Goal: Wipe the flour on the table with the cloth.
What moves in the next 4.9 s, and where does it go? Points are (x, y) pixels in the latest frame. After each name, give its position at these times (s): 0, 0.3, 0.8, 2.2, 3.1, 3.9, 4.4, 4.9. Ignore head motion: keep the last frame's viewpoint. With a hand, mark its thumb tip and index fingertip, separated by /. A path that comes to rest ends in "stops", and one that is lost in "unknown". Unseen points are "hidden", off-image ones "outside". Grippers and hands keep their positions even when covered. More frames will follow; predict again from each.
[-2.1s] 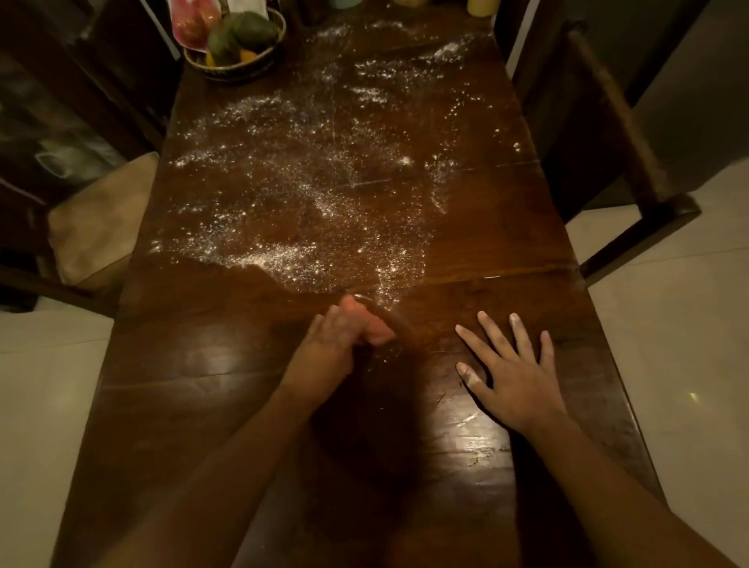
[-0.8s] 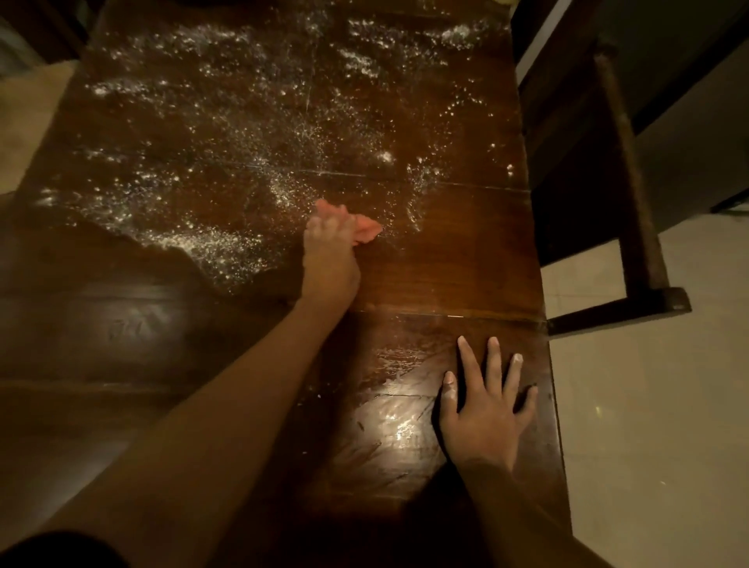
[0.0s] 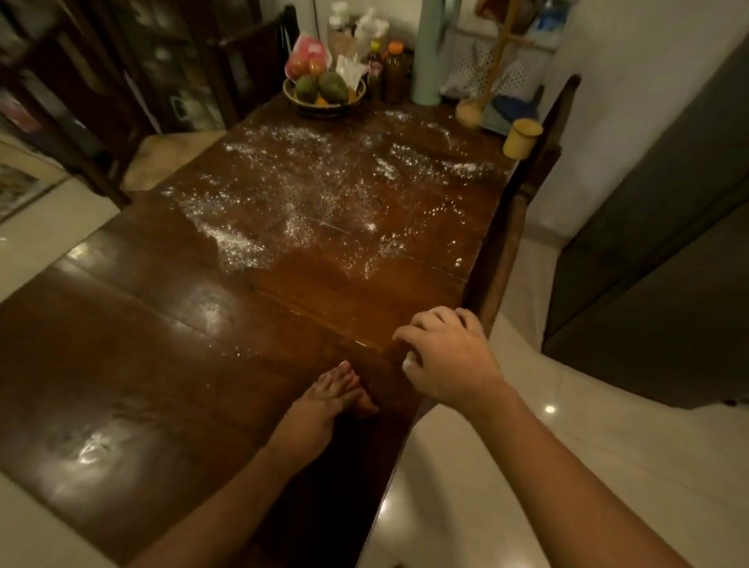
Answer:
pink cloth: (356, 394) (373, 339) (370, 293) (307, 333) (446, 246) (446, 175) (441, 159) (469, 170)
left hand: (326, 405)/(363, 375) (361, 354)/(372, 313) (354, 311)/(364, 281) (313, 361)/(309, 324) (444, 254)/(448, 240) (448, 176)/(446, 178) (442, 168)/(435, 155) (453, 174)/(476, 167)
right hand: (407, 350)/(392, 329) (451, 355)/(456, 364) (469, 313)/(465, 323) (374, 336)/(342, 335) (503, 224)/(496, 235) (540, 140)/(539, 154) stops

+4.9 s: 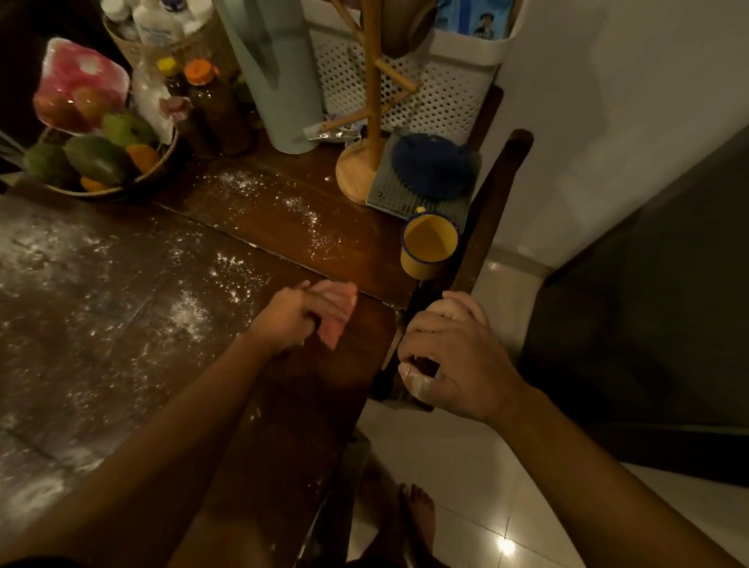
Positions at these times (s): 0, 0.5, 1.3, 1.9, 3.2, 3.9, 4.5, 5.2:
pink cloth: (335, 309) (341, 334) (190, 468) outside outside outside (104, 494) (48, 481)
left hand: (309, 317)/(345, 306) (330, 346)/(355, 340) (178, 496)/(203, 466) outside outside outside (97, 507)/(103, 482) (72, 478)/(50, 456)
right hand: (401, 361)/(406, 364) (408, 360)/(404, 365) (354, 363)/(349, 359) (249, 427)/(237, 431) outside (195, 508)/(153, 536) (282, 430)/(242, 436) (278, 416)/(247, 418)

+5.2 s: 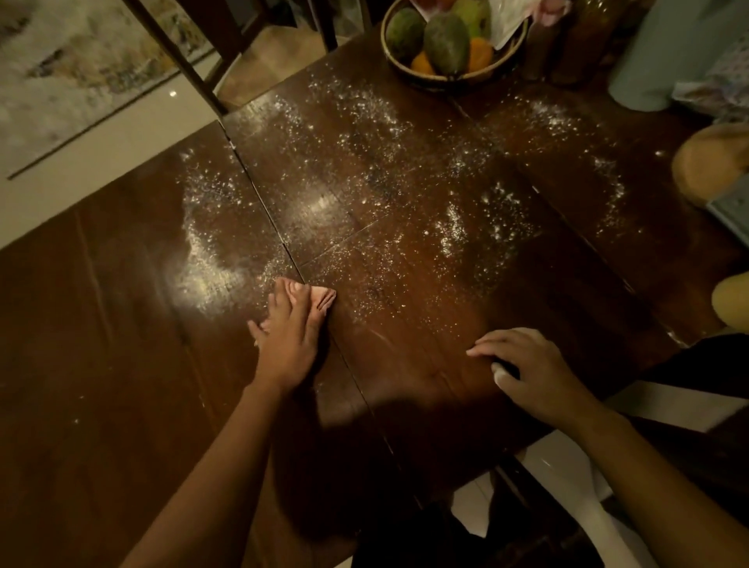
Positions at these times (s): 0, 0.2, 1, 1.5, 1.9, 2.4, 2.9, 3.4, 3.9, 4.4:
pink cloth: (304, 301) (389, 343) (346, 259) (391, 301) (475, 243) (446, 194) (475, 166) (431, 169) (431, 349) (381, 425)
left hand: (321, 310)/(308, 282) (392, 364)/(398, 328) (358, 266)/(360, 241) (392, 319)/(399, 291) (486, 256)/(492, 236) (460, 201)/(458, 185) (478, 184)/(489, 156) (433, 182)/(445, 158) (428, 374)/(445, 372) (370, 466)/(400, 451)
right hand: (492, 366)/(467, 350) (498, 363)/(475, 347) (501, 362)/(486, 345) (500, 363)/(489, 346) (501, 361)/(489, 349) (560, 299)/(588, 268) (547, 295)/(580, 259) (554, 292)/(579, 258) (560, 294)/(578, 258) (494, 352)/(496, 300)

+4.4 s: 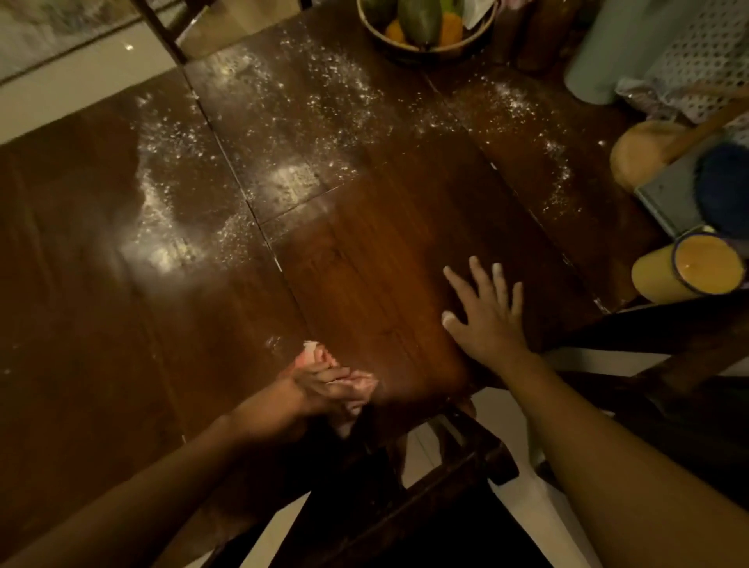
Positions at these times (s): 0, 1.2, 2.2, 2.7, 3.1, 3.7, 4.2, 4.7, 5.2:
pink cloth: (337, 381) (214, 475) outside (8, 329) (131, 393) (323, 373) (506, 307) (580, 287) (572, 266)
left hand: (324, 418)/(353, 404) (179, 510)/(225, 503) outside (24, 341)/(24, 311) (131, 412)/(158, 408) (324, 403)/(357, 384) (517, 342)/(537, 303) (585, 317)/(607, 310) (548, 278)/(597, 278)
right hand: (446, 312)/(451, 265) (351, 440)/(333, 402) (173, 424)/(181, 368) (173, 425)/(178, 370) (248, 379)/(261, 330) (378, 331)/(377, 304) (624, 307)/(607, 292) (690, 337)/(667, 349) (672, 335)/(653, 339)

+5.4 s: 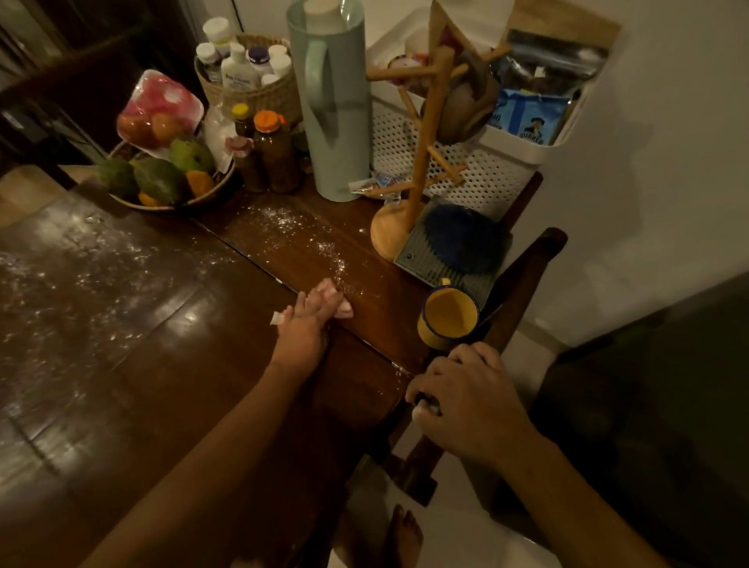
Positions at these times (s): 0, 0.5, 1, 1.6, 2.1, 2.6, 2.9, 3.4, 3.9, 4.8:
pink cloth: (321, 305) (320, 275) (319, 254) (340, 221) (332, 214) (299, 222) (247, 212) (266, 210) (296, 212) (244, 216)
left hand: (317, 324)/(337, 288) (323, 293)/(334, 263) (313, 272)/(336, 248) (343, 234)/(360, 212) (349, 228)/(365, 208) (296, 240)/(316, 219) (254, 222)/(255, 198) (273, 217)/(278, 196) (314, 216)/(323, 193) (249, 222)/(262, 203)
right hand: (414, 397)/(406, 390) (401, 404)/(395, 363) (355, 355)/(335, 333) (340, 322)/(342, 286) stops

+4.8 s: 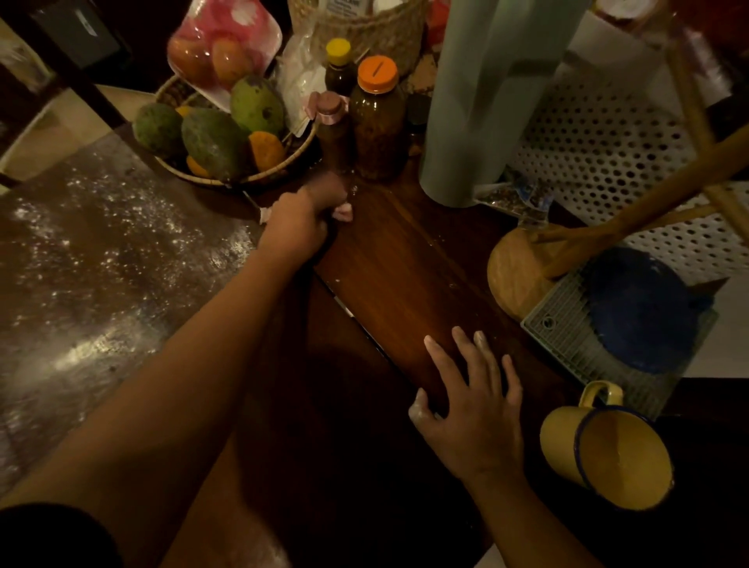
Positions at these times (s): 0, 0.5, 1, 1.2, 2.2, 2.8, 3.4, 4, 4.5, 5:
pink cloth: (316, 207) (300, 191) (325, 202) (338, 201) (334, 197) (337, 201) (336, 195) (340, 199) (382, 207) (328, 231)
left hand: (321, 217)/(342, 192) (321, 190)/(328, 176) (330, 217)/(346, 193) (353, 214)/(369, 198) (353, 210)/(362, 185) (355, 209)/(365, 192) (360, 200)/(361, 180) (358, 206)/(368, 189) (380, 228)/(405, 209) (327, 252)/(349, 228)

